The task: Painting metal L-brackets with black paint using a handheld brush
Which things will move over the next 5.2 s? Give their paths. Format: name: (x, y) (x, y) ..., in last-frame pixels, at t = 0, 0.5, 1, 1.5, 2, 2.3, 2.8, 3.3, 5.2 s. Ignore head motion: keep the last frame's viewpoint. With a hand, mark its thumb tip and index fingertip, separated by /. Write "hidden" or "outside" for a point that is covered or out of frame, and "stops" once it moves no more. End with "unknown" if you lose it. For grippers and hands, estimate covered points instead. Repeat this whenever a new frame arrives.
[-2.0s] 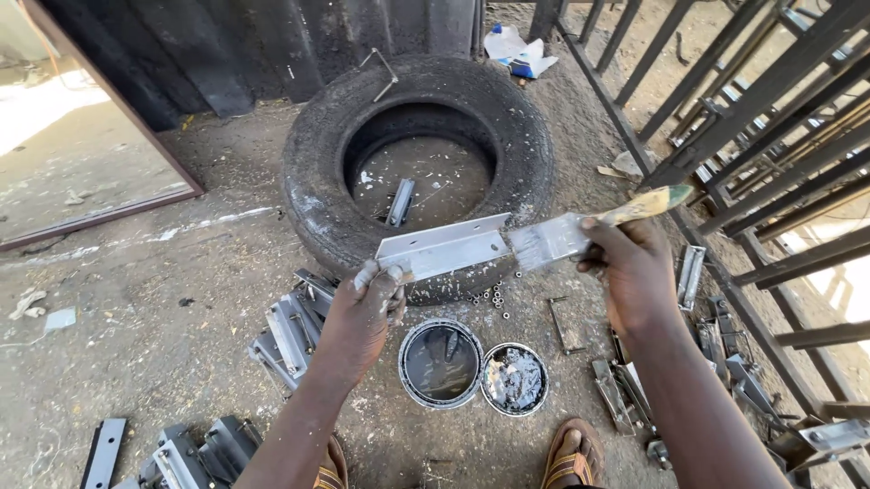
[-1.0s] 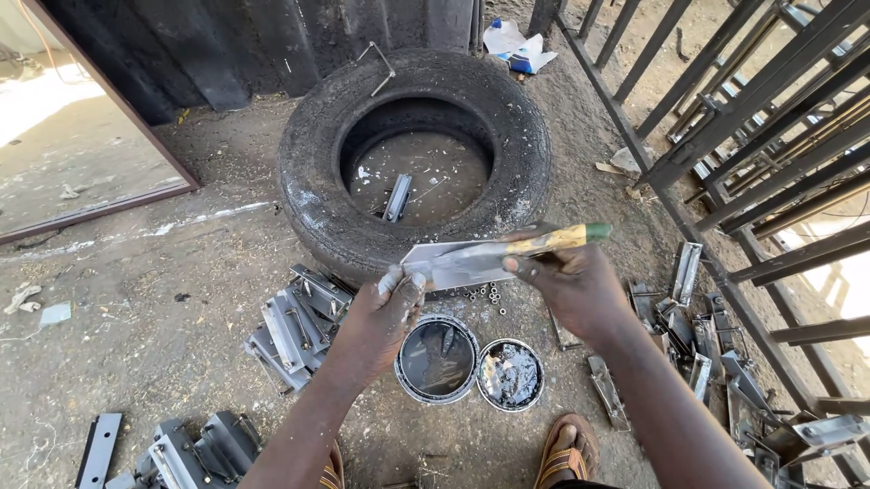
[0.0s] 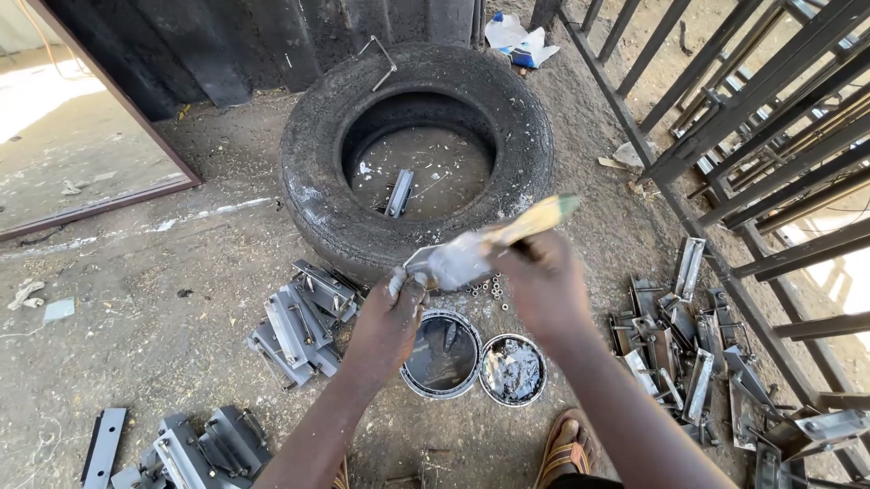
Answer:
paintbrush with green-tipped wooden handle: (496, 240) (507, 259) (589, 222) (541, 244) (522, 240) (571, 237) (438, 306) (464, 289) (415, 431)
grey metal L-bracket with holes: (442, 261) (453, 254) (447, 247) (477, 277) (461, 278) (436, 277) (438, 289) (438, 310) (333, 283)
left hand: (425, 270)/(435, 290) (416, 268)/(428, 286) (419, 286)/(423, 281) (414, 307)/(428, 291) (409, 304)/(414, 280) (396, 294)/(413, 297) (431, 320)/(439, 319) (441, 319)/(435, 306) (287, 310)/(303, 311)
right hand: (491, 261)/(486, 250) (507, 271)/(507, 256) (578, 242)/(581, 237) (533, 244)/(532, 249) (514, 248)/(507, 243) (556, 247)/(548, 244) (454, 322)/(456, 310) (455, 319)/(464, 309) (413, 450)/(411, 449)

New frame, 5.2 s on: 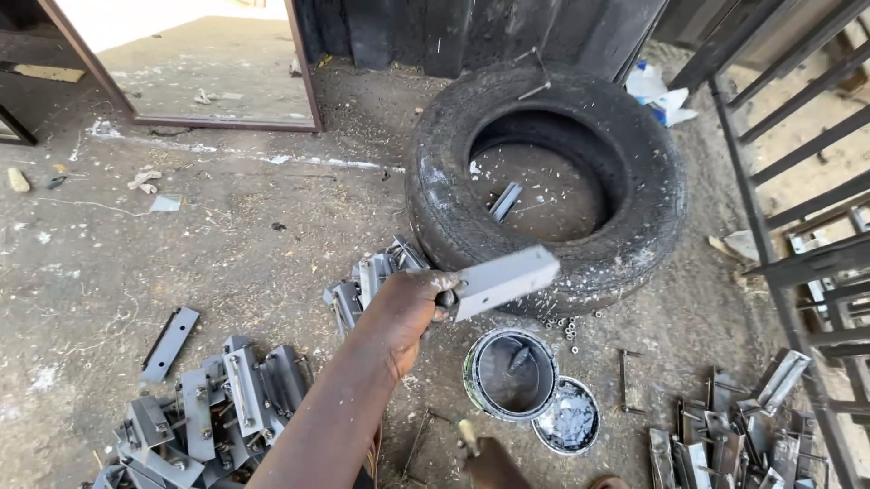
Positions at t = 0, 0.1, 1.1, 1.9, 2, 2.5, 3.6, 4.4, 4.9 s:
paintbrush with green-tipped wooden handle: (472, 441) (491, 426) (731, 360) (716, 355) (713, 356) (715, 357) (694, 324) (606, 348) (653, 370)
grey metal L-bracket with holes: (503, 281) (507, 264) (618, 255) (617, 262) (612, 262) (619, 261) (607, 362) (577, 378) (595, 341)
metal strip with two bolts: hidden hidden (791, 338) (762, 330) (761, 330) (763, 330) (684, 352) (679, 361) (676, 366)
left hand: (451, 291)/(463, 297) (450, 286)/(467, 289) (551, 290)/(555, 286) (562, 292)/(566, 289) (552, 289)/(557, 287) (566, 293)/(566, 289) (558, 362)/(582, 347) (548, 349)/(536, 332) (585, 408)/(596, 425)
right hand: (466, 460)/(464, 458) (476, 445)/(474, 444) (725, 311)/(711, 309) (700, 310)/(690, 308) (698, 311)/(689, 310) (699, 314)/(693, 312) (663, 337)/(661, 330) (598, 367)/(607, 379) (631, 338)/(622, 355)

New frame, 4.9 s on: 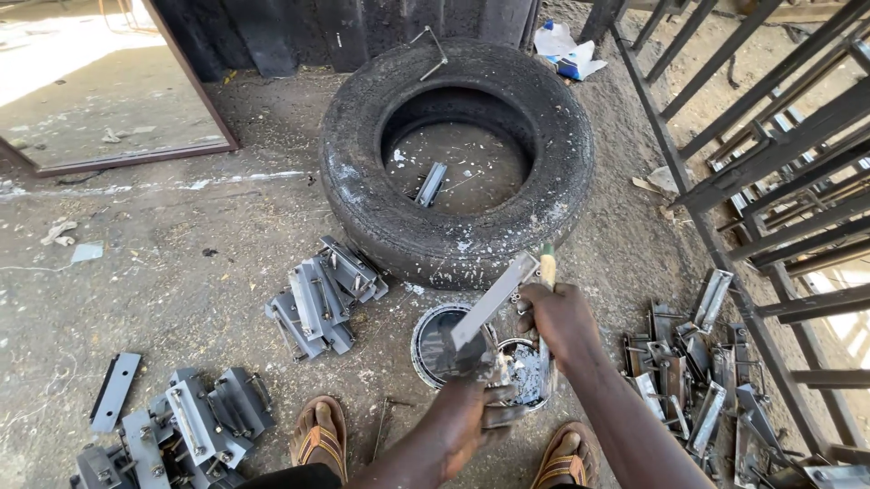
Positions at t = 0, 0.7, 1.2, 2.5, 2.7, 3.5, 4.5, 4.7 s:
paintbrush with green-tipped wooden handle: (546, 315) (504, 361) (493, 371) (455, 336) (452, 336) (474, 358) (533, 293) (531, 303)
grey metal L-bracket with holes: (492, 300) (450, 295) (432, 295) (302, 239) (301, 238) (349, 238) (418, 259) (418, 250)
metal strip with two bolts: (522, 307) (446, 333) (442, 330) (320, 275) (318, 277) (355, 280) (425, 303) (423, 293)
left hand: (489, 364)/(504, 378) (439, 330)/(482, 319) (447, 317)/(465, 340) (291, 235)/(335, 280) (295, 231)/(336, 278) (335, 236)/(367, 273) (391, 244)/(433, 301) (389, 238)/(430, 295)
right hand: (523, 290)/(518, 307) (483, 315)/(473, 323) (476, 327)/(459, 333) (450, 342)/(449, 333) (446, 341)/(452, 337) (470, 357)/(469, 363) (543, 291)/(536, 291) (538, 300)/(531, 295)

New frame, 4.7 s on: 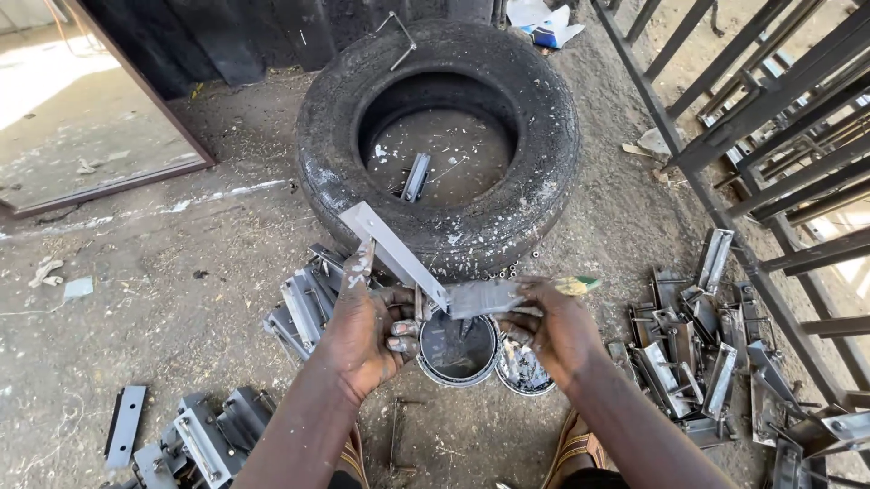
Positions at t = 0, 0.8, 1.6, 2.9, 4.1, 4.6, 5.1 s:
paintbrush with green-tipped wooden handle: (522, 293) (519, 276) (460, 332) (573, 269) (524, 297) (534, 293) (545, 275)
grey metal L-bracket with holes: (396, 255) (386, 256) (393, 283) (421, 306) (430, 304) (436, 295) (443, 295)
metal strip with two bolts: (406, 299) (398, 303) (413, 315) (427, 301) (438, 296) (446, 287) (453, 286)
left hand: (363, 248)/(414, 300) (356, 250)/(411, 302) (367, 273)/(437, 317) (377, 306)/(376, 298) (389, 309)/(393, 289) (402, 285)/(400, 282) (413, 285)/(408, 288)
right hand: (528, 289)/(521, 285) (520, 272)/(516, 266) (469, 348)/(435, 316) (560, 254)/(546, 261) (519, 318)/(512, 290) (526, 312)/(517, 294) (523, 294)/(509, 275)

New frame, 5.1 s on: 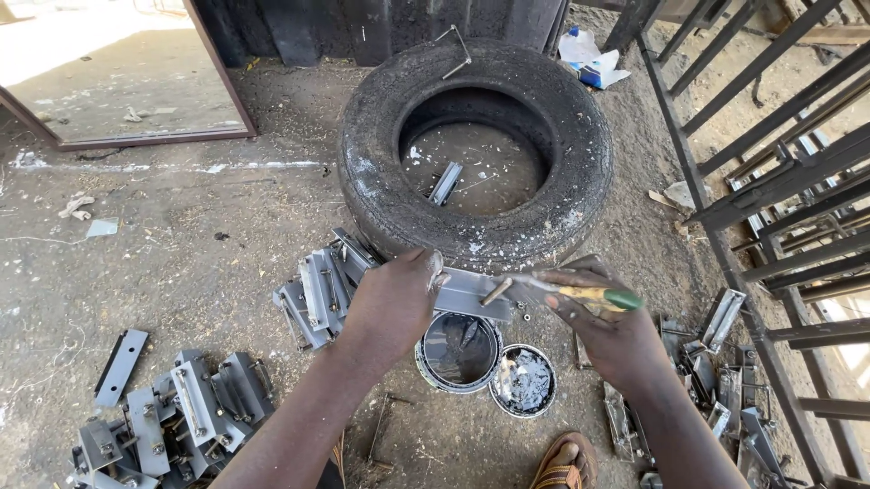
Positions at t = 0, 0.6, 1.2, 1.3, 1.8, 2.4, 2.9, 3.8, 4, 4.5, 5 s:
paintbrush with green-tipped wooden handle: (571, 291) (594, 277) (572, 294) (571, 292) (569, 288) (537, 291) (471, 379) (397, 401) (446, 351) (588, 342) (627, 333)
grey metal L-bracket with holes: (465, 293) (463, 285) (468, 291) (468, 289) (462, 271) (473, 268) (422, 267) (346, 269) (377, 284) (422, 305) (444, 296)
metal strip with two bolts: (476, 287) (471, 278) (480, 285) (479, 284) (468, 263) (480, 266) (424, 254) (329, 261) (346, 265) (401, 288) (422, 287)
metal strip with two bolts: (381, 429) (381, 429) (381, 429) (381, 429) (381, 429) (381, 429) (381, 429) hidden hidden (553, 300) (601, 295)
left hand: (438, 278)/(432, 281) (428, 272)/(426, 263) (436, 278)/(433, 268) (437, 277)/(431, 266) (438, 281)/(432, 272) (455, 293)/(451, 285) (405, 273)/(394, 270) (314, 252)/(336, 254) (347, 276)/(345, 260) (403, 286)/(389, 296) (419, 285)/(419, 283)
right hand: (546, 305)/(535, 285) (576, 286)/(572, 274) (556, 303)/(545, 285) (554, 308)/(542, 289) (568, 282)/(562, 282) (518, 285)/(533, 287) (461, 391)/(463, 404) (385, 419)/(388, 408) (421, 361)/(423, 355) (545, 323)/(536, 327) (587, 307)/(564, 292)

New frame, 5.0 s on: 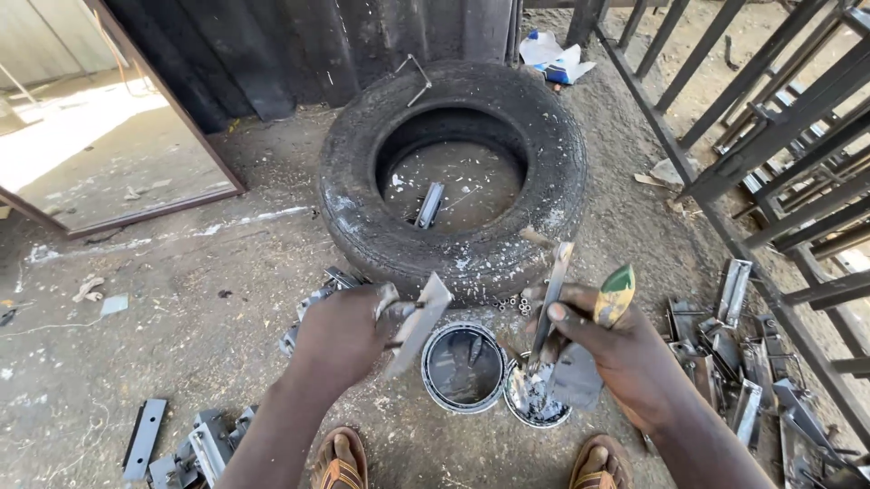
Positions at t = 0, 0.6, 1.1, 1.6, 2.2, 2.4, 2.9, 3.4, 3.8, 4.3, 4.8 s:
paintbrush with green-tipped wooden handle: (595, 333) (524, 343) (521, 342) (513, 345) (501, 340) (488, 335) (501, 324) (503, 325) (520, 320) (512, 325) (548, 332)
grey metal L-bracket with holes: (419, 323) (420, 312) (432, 316) (429, 314) (436, 312) (428, 314) (448, 325) (430, 315) (452, 315) (456, 325) (427, 310)
metal strip with two bolts: (396, 318) hidden hidden hidden hidden hidden hidden hidden (431, 308) (434, 302) hidden
metal strip with two bolts: (551, 302) (468, 332) (467, 331) (459, 334) (448, 330) (442, 330) (453, 325) (446, 328) (473, 327) (474, 326) (485, 338)
left hand: (391, 317)/(392, 314) (390, 286)/(387, 306) (403, 295)/(391, 326) (395, 305)/(391, 320) (410, 311)/(403, 331) (396, 310)/(398, 335) (412, 303)/(418, 322) (409, 306)/(404, 321) (419, 317)/(419, 321) (427, 307)/(430, 309) (401, 297)/(402, 316)
right hand: (551, 312)/(529, 301) (472, 335)/(467, 364) (471, 336)/(462, 359) (463, 334)/(459, 361) (457, 337)/(455, 345) (453, 345)/(457, 342) (462, 337)/(471, 334) (478, 352)/(469, 338) (496, 333)/(489, 322) (491, 332)/(483, 319) (504, 340)/(499, 346)

